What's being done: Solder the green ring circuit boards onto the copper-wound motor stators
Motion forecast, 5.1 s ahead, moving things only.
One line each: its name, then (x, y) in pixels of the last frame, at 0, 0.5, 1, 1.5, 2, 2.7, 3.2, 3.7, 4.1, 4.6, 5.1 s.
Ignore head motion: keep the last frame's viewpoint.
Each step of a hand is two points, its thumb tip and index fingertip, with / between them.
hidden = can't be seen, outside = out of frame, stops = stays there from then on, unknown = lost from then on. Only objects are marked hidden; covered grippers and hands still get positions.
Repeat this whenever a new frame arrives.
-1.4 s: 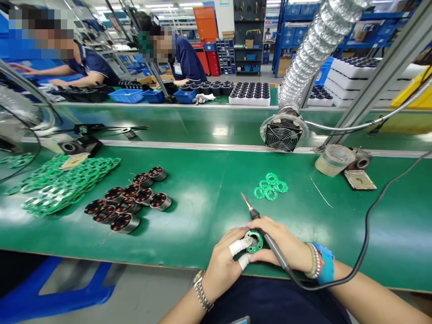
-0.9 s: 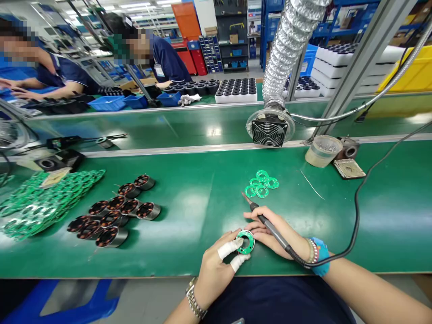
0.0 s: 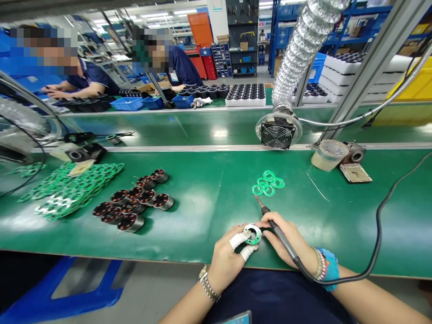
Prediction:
soldering iron: (280, 236) (272, 235) (272, 234) (260, 239) (268, 241) (297, 242) (295, 241) (289, 233) (268, 233) (273, 244) (265, 241)
left hand: (254, 245)/(254, 235) (242, 242)/(242, 230) (245, 237)/(245, 239) (249, 240)/(244, 238) (246, 236)/(243, 235) (246, 238)/(241, 236) (245, 237)/(241, 234) (245, 237)/(241, 235) (244, 241)/(246, 239) (250, 240)/(247, 240) (251, 240)/(248, 241)
right hand: (266, 233)/(262, 226) (254, 243)/(251, 226) (256, 242)/(250, 226) (250, 236)/(240, 235) (255, 240)/(247, 232) (274, 238)/(265, 238) (272, 238)/(263, 238) (270, 233)/(260, 227) (255, 241)/(245, 228) (259, 244)/(252, 229) (252, 235)/(244, 229)

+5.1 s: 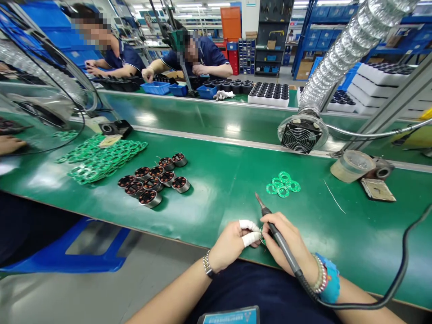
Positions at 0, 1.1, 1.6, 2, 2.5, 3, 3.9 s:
soldering iron: (280, 240) (322, 253) (314, 247) (293, 241) (286, 249) (289, 249) (331, 271)
left hand: (265, 236)/(261, 237) (263, 237)/(259, 237) (263, 237)/(259, 237) (259, 250)/(265, 249) (269, 246)/(263, 243) (268, 242)/(262, 244) (264, 240)/(260, 242)
right hand: (267, 232)/(260, 224) (295, 246)/(287, 242) (292, 242)/(283, 234) (275, 242)/(269, 227) (274, 243)/(266, 238) (277, 241)/(269, 238) (304, 261)/(291, 254)

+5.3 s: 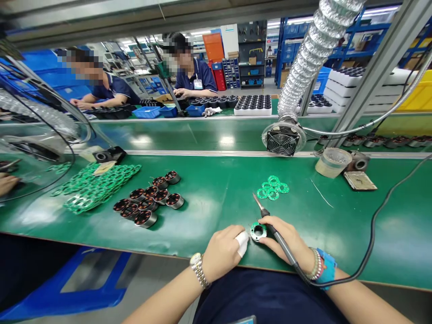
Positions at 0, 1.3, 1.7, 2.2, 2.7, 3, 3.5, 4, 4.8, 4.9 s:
left hand: (245, 239)/(247, 239) (248, 239)/(250, 239) (247, 240)/(252, 237) (242, 237)/(248, 230) (247, 232)/(250, 241) (244, 237)/(247, 235) (248, 234)/(246, 241) (247, 234)/(249, 236) (243, 246)/(252, 234) (242, 248)/(252, 234)

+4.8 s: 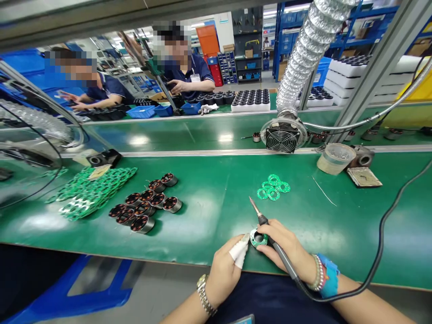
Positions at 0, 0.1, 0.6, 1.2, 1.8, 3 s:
left hand: (243, 250)/(252, 238) (242, 253)/(252, 238) (241, 240)/(248, 236) (251, 238)/(254, 243) (250, 241)/(249, 246) (253, 236)/(252, 241)

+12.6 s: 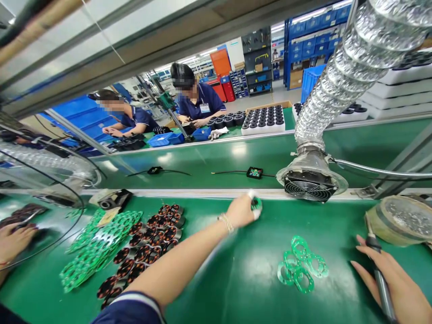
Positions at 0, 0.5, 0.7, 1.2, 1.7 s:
soldering iron: (379, 274) (377, 286) (355, 305) (318, 302) outside
motor stator with green ring board: (256, 205) (236, 171) stops
green ring circuit board: (304, 281) (304, 281) (304, 281) (304, 281) outside
left hand: (258, 213)/(258, 202) (238, 184)/(234, 165) (184, 233)/(183, 208) outside/(124, 311) outside/(173, 310)
right hand: (355, 267)/(355, 248) (353, 271)/(350, 254) (333, 290)/(326, 271) (303, 298)/(297, 278) outside

